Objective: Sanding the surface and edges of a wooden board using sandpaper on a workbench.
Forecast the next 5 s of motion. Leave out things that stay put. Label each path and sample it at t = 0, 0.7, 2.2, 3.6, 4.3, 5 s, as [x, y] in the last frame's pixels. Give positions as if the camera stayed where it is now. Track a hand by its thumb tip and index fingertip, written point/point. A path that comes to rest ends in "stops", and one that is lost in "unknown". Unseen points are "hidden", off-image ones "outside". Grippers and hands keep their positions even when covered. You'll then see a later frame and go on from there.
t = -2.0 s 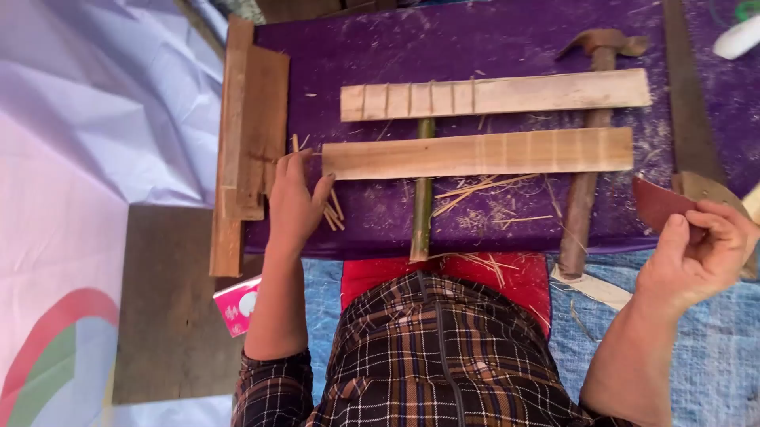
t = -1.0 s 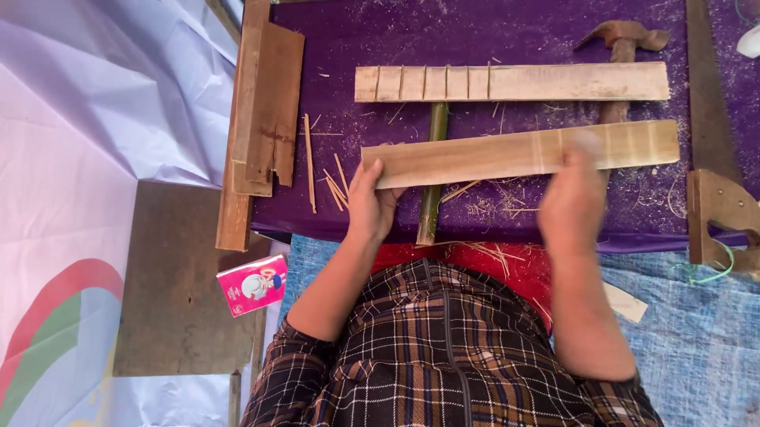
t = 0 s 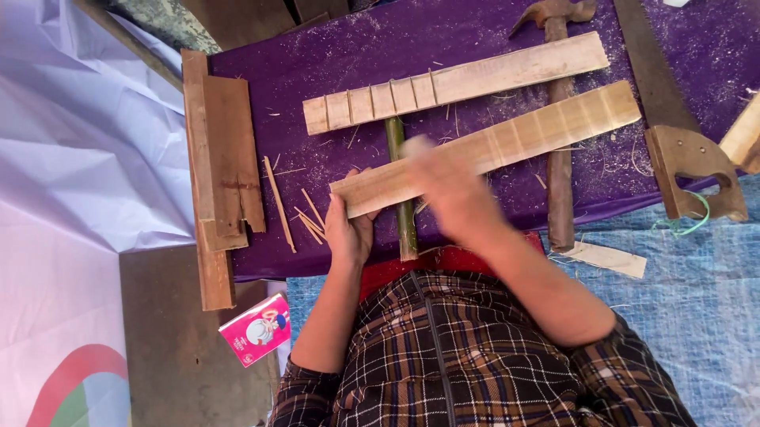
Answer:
tan wooden slat with faint grooves: [487, 148] [486, 148] [503, 159] [497, 178] [500, 182] [492, 180]
piece of sandpaper: [417, 149] [382, 190] [696, 91] [430, 172] [421, 162] [444, 177]
left hand: [331, 193]/[353, 170] [331, 193]/[352, 172] [357, 220]/[357, 203] [348, 214]/[351, 169] [345, 211]/[338, 188] [335, 204]/[332, 186]
right hand: [416, 182]/[398, 160] [417, 223]/[372, 215] [676, 124]/[675, 105] [440, 211]/[417, 193] [434, 207]/[413, 186] [460, 220]/[437, 200]

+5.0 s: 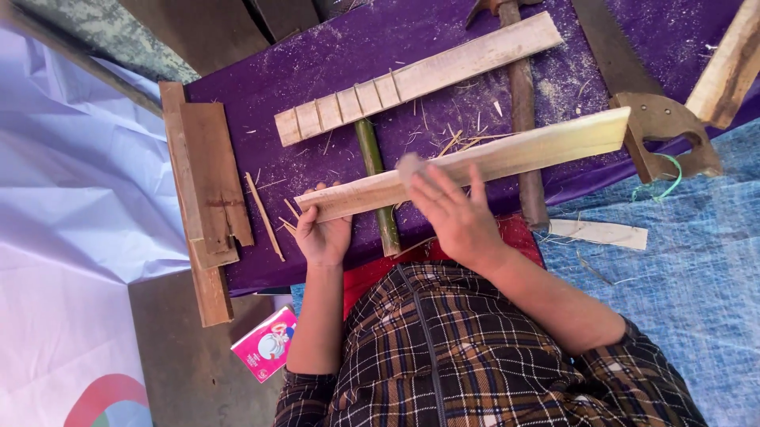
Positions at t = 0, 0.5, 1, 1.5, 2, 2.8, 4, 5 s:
tan wooden slat with faint grooves: [465, 166] [463, 164] [461, 158] [459, 152] [457, 165] [457, 167] [442, 170] [448, 171]
piece of sandpaper: [411, 167] [497, 135] [625, 98] [464, 125] [427, 164] [403, 153] [376, 153] [443, 139]
left hand: [316, 208]/[310, 191] [346, 225]/[317, 176] [344, 210]/[323, 184] [332, 200]/[319, 184] [338, 213]/[314, 184] [334, 212]/[315, 182] [300, 200]/[312, 168] [279, 212]/[314, 172]
right hand: [432, 207]/[407, 190] [496, 166]/[484, 149] [614, 137]/[608, 114] [474, 163]/[454, 140] [442, 207]/[417, 190] [432, 191]/[394, 169] [390, 192]/[374, 175] [455, 166]/[437, 136]

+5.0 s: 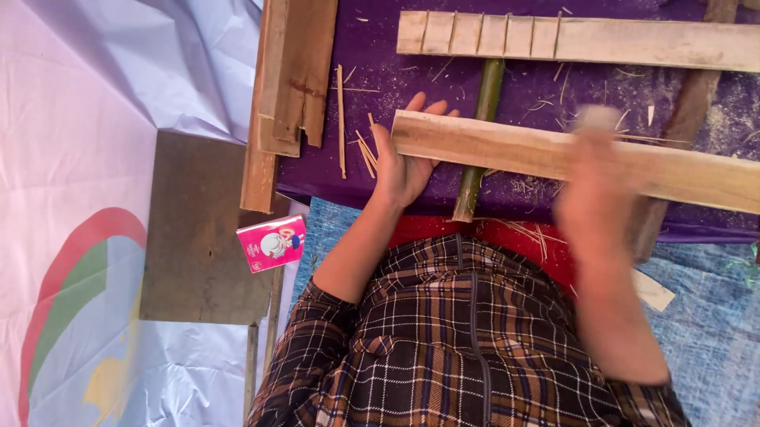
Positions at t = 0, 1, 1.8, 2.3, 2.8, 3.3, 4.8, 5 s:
tan wooden slat with faint grooves: [582, 160] [574, 143] outside outside [632, 148] [591, 126] [602, 112] [598, 118]
piece of sandpaper: [596, 121] [608, 107] hidden hidden hidden hidden [647, 74] [629, 77]
left hand: [373, 124]/[423, 96] [407, 129]/[381, 107] [502, 183]/[437, 90] [483, 184]/[485, 138] [431, 135]/[442, 125] [429, 97]/[436, 96] [431, 127]/[435, 100] [426, 129]/[430, 100]
right hand: [592, 158]/[589, 115] [588, 153]/[588, 123] outside outside outside unknown

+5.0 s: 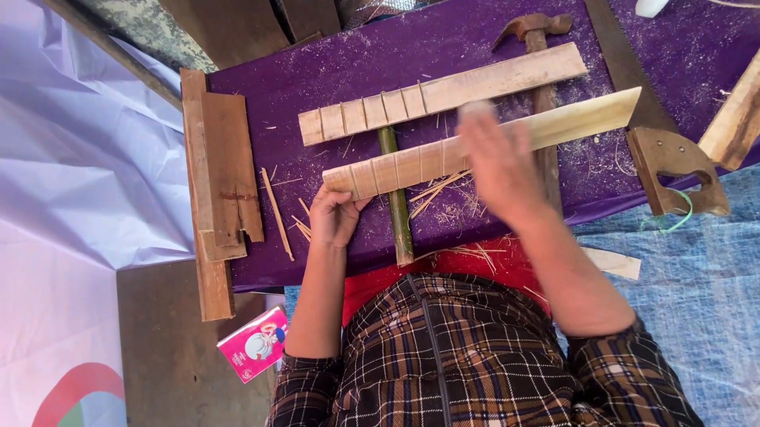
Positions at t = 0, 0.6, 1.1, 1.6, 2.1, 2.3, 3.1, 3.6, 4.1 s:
tan wooden slat with faint grooves: [477, 146] [465, 143] [465, 148] [473, 145] [476, 142] [474, 139] [453, 132] [473, 126] [456, 128]
piece of sandpaper: [476, 114] [455, 155] [589, 117] [620, 101] [524, 109] [633, 65] [605, 52] [357, 146] [545, 87]
left hand: [349, 196]/[344, 172] [352, 203]/[317, 151] [340, 186]/[323, 161] [304, 179]/[327, 168] [310, 183]/[324, 169] [321, 178]/[332, 170] [343, 173]/[336, 172] [343, 183]/[340, 179] [335, 180]/[327, 160]
right hand: [471, 155]/[462, 125] [457, 190]/[444, 166] [568, 150]/[564, 126] [601, 148]/[590, 113] [518, 148]/[507, 120] [597, 104]/[598, 73] [579, 89]/[584, 56] [373, 190]/[351, 168] [531, 123]/[525, 107]

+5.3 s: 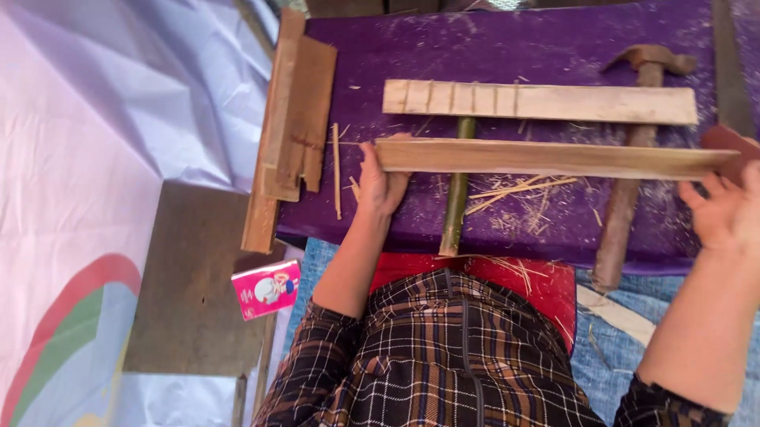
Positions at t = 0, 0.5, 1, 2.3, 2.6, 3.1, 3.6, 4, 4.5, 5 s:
tan wooden slat with faint grooves: [552, 159] [538, 158] [549, 152] [537, 164] [548, 163] [550, 169] stops
piece of sandpaper: [729, 149] hidden hidden [737, 151] outside [507, 292] [525, 274] stops
pale wooden slat with dark notches: [538, 102] [538, 102] [538, 102] [546, 126] stops
left hand: [362, 140]/[404, 139] [375, 142]/[383, 125] [384, 115]/[387, 111] [391, 124]/[394, 122] [392, 124]/[395, 118] [396, 127]/[393, 118] [396, 126]/[393, 118] [399, 126]/[397, 117] stops

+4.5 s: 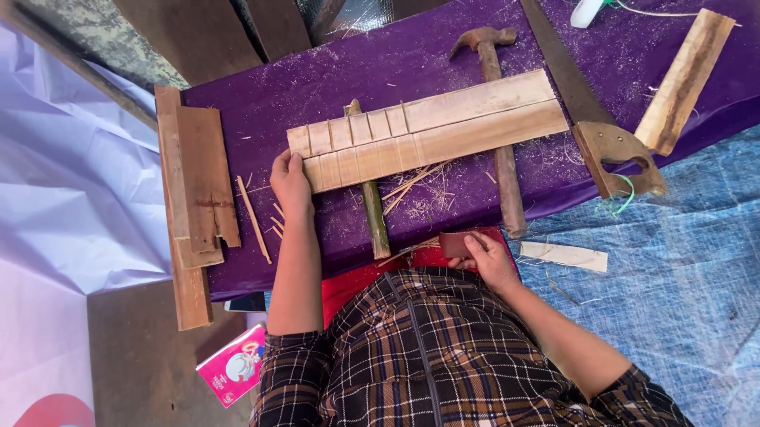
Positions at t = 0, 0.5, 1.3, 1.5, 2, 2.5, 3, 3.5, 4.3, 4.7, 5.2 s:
tan wooden slat with faint grooves: [436, 147] [436, 146] [430, 150] [435, 153] [436, 155] [438, 152] [439, 155] [438, 158] [437, 164] [437, 168] [443, 165]
piece of sandpaper: [456, 244] [456, 245] [449, 255] [464, 169] [446, 147] [413, 148] [501, 114] [459, 152] [402, 151] [586, 103] [316, 178]
left hand: [295, 156]/[292, 149] [297, 155]/[295, 150] [295, 178]/[299, 164] [315, 197]/[310, 172] [316, 205]/[311, 180] [313, 211]/[308, 185] [314, 216]/[315, 194] [313, 212]/[311, 197] [304, 202]/[296, 176] stops
right hand: [467, 237]/[458, 236] [467, 237]/[459, 236] [480, 267]/[457, 257] [473, 196]/[469, 171] [451, 179]/[442, 157] [416, 184]/[398, 161] [484, 154]/[482, 129] [453, 187]/[450, 163] [400, 190]/[387, 165] [561, 131]/[572, 108] [326, 216]/[308, 192]

